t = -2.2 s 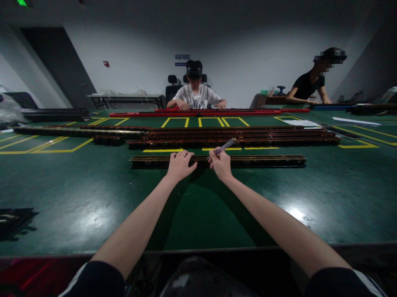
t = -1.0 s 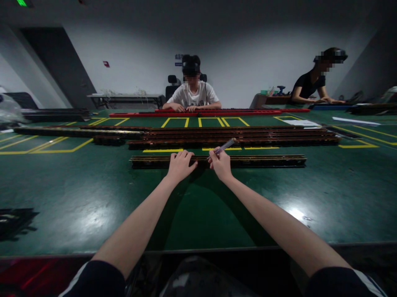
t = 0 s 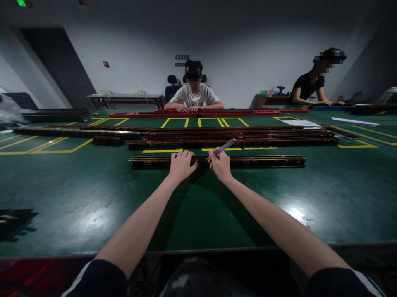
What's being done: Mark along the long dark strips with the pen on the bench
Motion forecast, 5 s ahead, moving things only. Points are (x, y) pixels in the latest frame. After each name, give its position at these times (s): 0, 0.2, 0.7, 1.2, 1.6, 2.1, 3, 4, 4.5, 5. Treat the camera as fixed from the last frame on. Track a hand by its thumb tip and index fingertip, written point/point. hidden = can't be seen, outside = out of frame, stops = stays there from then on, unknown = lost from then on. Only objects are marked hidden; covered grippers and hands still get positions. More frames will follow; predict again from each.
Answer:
bundle of long dark strips: (218, 162) (217, 162) (217, 162) (212, 162) (211, 162) (211, 162) (208, 162) stops

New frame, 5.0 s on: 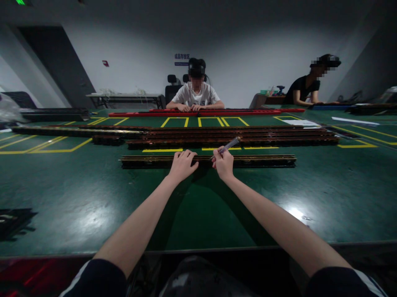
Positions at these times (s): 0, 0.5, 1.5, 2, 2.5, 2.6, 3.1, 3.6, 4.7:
bundle of long dark strips: (207, 162) (203, 162) (195, 162) (196, 162) (196, 162) (196, 162) (195, 162) (196, 162) (192, 161)
left hand: (197, 161)/(197, 156) (194, 161)/(195, 157) (186, 161)/(196, 156) (186, 160)/(197, 155) (194, 161)/(197, 156) (195, 161)/(197, 156) (195, 162)/(196, 156) (195, 161)/(197, 156) (192, 161)/(196, 155)

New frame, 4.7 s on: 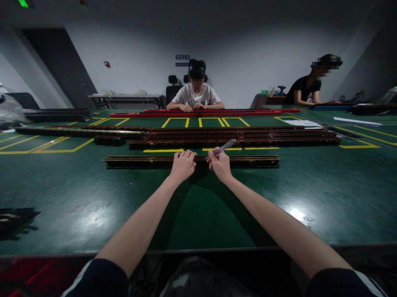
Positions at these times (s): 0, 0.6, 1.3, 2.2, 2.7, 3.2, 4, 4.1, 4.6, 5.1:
bundle of long dark strips: (192, 162) (186, 162) (186, 161) (186, 162) (186, 162) (186, 161) (182, 162) (181, 162) (176, 161) (176, 161)

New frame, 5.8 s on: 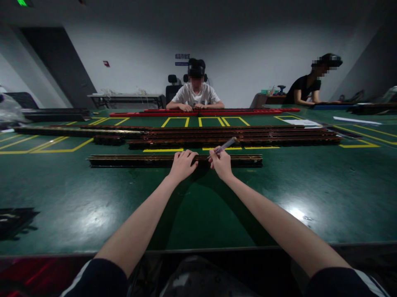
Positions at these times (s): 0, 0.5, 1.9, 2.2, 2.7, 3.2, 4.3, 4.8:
bundle of long dark strips: (176, 161) (175, 161) (173, 161) (173, 161) (168, 161) stops

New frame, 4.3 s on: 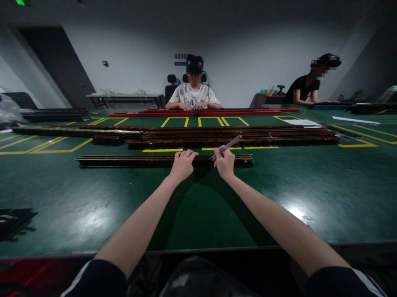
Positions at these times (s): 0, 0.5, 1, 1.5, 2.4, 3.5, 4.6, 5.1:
bundle of long dark strips: (166, 161) (166, 161) (165, 161) (163, 161) (158, 161) (158, 161) (156, 161) (155, 161)
left hand: (189, 160)/(199, 155) (194, 161)/(198, 155) (197, 160)/(198, 156) (196, 160)/(197, 156) (192, 160)/(198, 155) (191, 161)/(199, 155) (189, 160)/(199, 155) (195, 161)/(199, 155)

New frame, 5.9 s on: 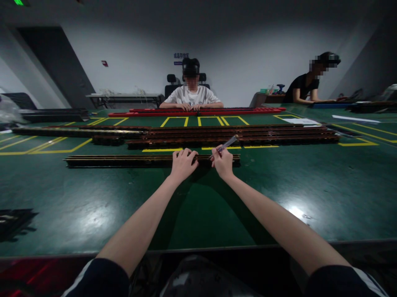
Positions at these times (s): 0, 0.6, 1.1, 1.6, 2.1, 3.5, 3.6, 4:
bundle of long dark strips: (153, 161) (152, 162) (148, 161) (148, 161) (149, 161) (148, 162) (147, 162) (144, 162)

